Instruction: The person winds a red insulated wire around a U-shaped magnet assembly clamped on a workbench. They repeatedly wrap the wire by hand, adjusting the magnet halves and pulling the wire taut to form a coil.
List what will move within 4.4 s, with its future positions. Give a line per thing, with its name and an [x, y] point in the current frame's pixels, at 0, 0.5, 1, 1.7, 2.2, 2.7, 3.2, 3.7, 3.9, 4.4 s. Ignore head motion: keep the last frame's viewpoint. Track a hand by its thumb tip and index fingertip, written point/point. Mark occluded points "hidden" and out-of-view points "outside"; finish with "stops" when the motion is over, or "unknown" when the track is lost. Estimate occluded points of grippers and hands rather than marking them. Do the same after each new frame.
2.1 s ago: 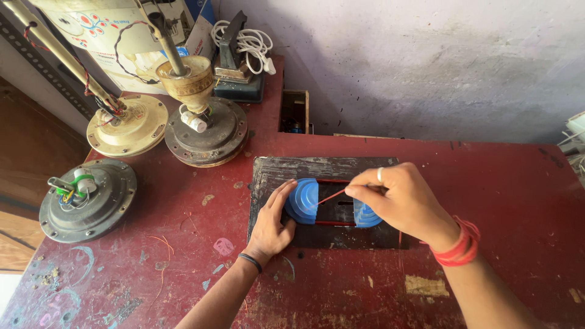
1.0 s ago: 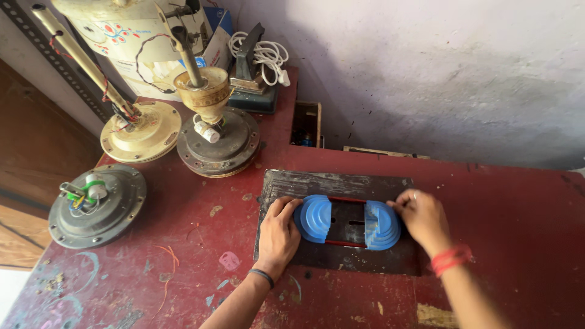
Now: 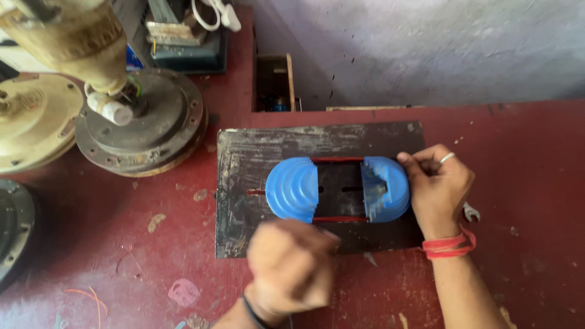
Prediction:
thin red winding wire: [338, 161] [336, 162] [336, 157] [336, 153] [334, 154] [333, 154] [335, 151] [341, 155] [340, 156] [325, 168]
blue stepped winding form on black base plate: [338, 189] [336, 190] [335, 183] [335, 180] [334, 178] [333, 178] [334, 175] [339, 186] [338, 185] [326, 193]
left hand: [321, 250]/[333, 243] [340, 236]/[348, 217] [342, 225]/[346, 214] [340, 226]/[349, 210] [345, 216]/[351, 207] [348, 216]/[354, 209] [349, 233]/[363, 223] [258, 158]/[267, 149] [261, 162]/[271, 153] [261, 174]/[274, 160]
right hand: [403, 152]/[412, 160] [398, 155]/[407, 163] [398, 151]/[406, 158] [399, 150]/[408, 158] [398, 148]/[407, 156] [397, 149]/[407, 156] [398, 148]/[409, 156] [406, 151]/[414, 156] [403, 154]/[405, 154] [383, 162]/[386, 165]

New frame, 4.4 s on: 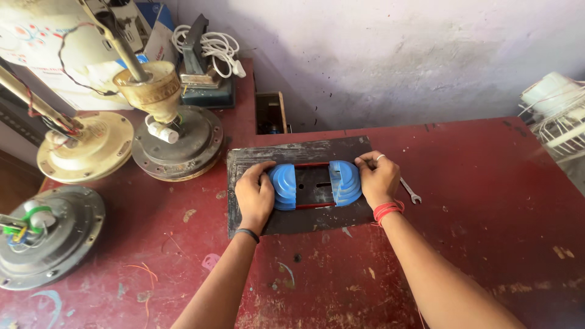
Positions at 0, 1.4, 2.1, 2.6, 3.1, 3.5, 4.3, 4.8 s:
thin red winding wire: [313, 165] [318, 210] [320, 200] [318, 201] [315, 202] [313, 204] [325, 213] [299, 164]
left hand: [262, 173]/[271, 162] [259, 179]/[260, 175] [264, 187]/[265, 168] [306, 213]/[273, 157] [314, 209]/[268, 157] [310, 209]/[269, 158] [274, 208]/[276, 161] [256, 199]/[256, 163]
right hand: [358, 159]/[360, 161] [377, 198]/[375, 188] [351, 209]/[361, 196] [304, 225]/[314, 219] [271, 243]/[292, 228] [267, 248]/[288, 234] [375, 227]/[367, 240] [319, 157]/[318, 152]

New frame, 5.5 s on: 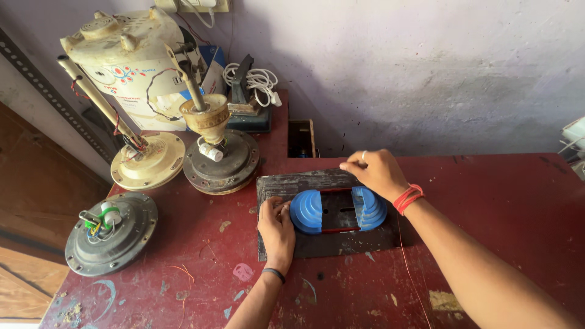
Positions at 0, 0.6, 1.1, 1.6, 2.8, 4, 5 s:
thin red winding wire: [336, 190] [341, 197] [340, 197] [342, 204] [342, 240] [341, 242] [336, 201]
blue stepped winding form on black base plate: [338, 210] [341, 218] [340, 216] [342, 223] stops
left hand: [284, 207]/[281, 199] [292, 200]/[284, 205] [285, 211]/[292, 192] [295, 220]/[302, 204] [307, 240]/[306, 194] [325, 248]/[311, 199] [296, 239]/[310, 200]
right hand: [344, 165]/[349, 164] [353, 182]/[363, 183] [372, 191]/[379, 193] [378, 194]/[383, 196] [373, 250]/[377, 240] [282, 297]/[306, 295] [356, 195]/[351, 200]

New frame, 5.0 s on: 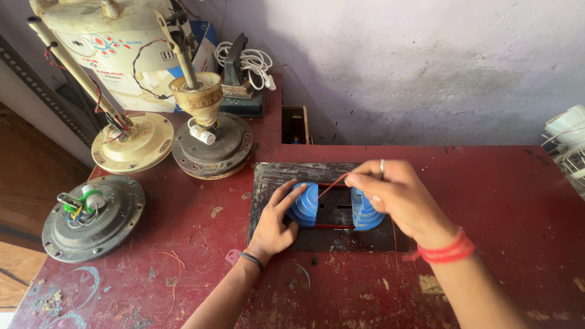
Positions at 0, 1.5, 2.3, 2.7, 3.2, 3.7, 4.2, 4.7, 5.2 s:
thin red winding wire: [333, 185] [335, 188] [335, 225] [338, 227] [337, 228] [338, 228] [340, 207] [329, 181] [302, 164]
left hand: [289, 224]/[304, 184] [281, 197]/[284, 193] [287, 214]/[294, 182] [318, 237]/[308, 182] [324, 243]/[303, 184] [318, 231]/[304, 178] [303, 227]/[306, 185] [300, 226]/[305, 187] [281, 206]/[285, 181]
right hand: [354, 179]/[348, 184] [380, 192]/[385, 194] [370, 240]/[373, 230] [326, 252]/[340, 240] [291, 276]/[317, 268] [300, 267]/[304, 267] [401, 195]/[387, 204] [345, 172]/[343, 169] [315, 142]/[318, 141]

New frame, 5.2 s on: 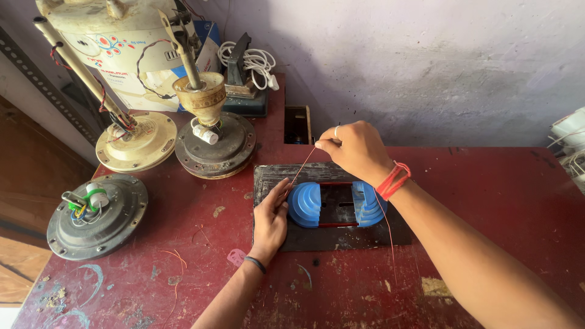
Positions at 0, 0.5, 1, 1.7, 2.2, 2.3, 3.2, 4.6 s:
thin red winding wire: [305, 164] [339, 186] [336, 184] [337, 227] [340, 228] [340, 227] [326, 239] [338, 186]
left hand: [284, 205]/[287, 181] [285, 199]/[280, 183] [282, 199]/[284, 196] [283, 202]/[289, 192] [311, 234]/[305, 183] [321, 239]/[304, 182] [306, 229]/[310, 187] [284, 203]/[286, 188]
right hand: [318, 143]/[322, 142] [338, 170]/[366, 175] [355, 177]/[370, 181] [390, 218]/[386, 210] [339, 245]/[345, 234] [325, 249]/[332, 236] [336, 254]/[339, 264] [322, 155]/[340, 155]

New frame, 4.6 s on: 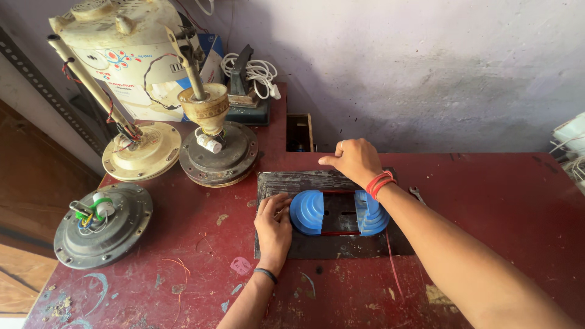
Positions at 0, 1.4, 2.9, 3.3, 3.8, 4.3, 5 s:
thin red winding wire: [339, 192] [338, 231] [334, 243] [337, 232] [329, 197] [336, 196] [336, 197]
left hand: [286, 210]/[287, 195] [282, 218]/[292, 204] [313, 241]/[311, 195] [306, 236]/[305, 195] [290, 228]/[293, 194] [282, 217]/[286, 188] [283, 212]/[289, 197]
right hand: [322, 162]/[341, 161] [395, 221]/[391, 212] [335, 265]/[337, 277] [369, 229]/[354, 240] [343, 191]/[344, 187] [319, 160]/[328, 160] [336, 183]/[353, 186]

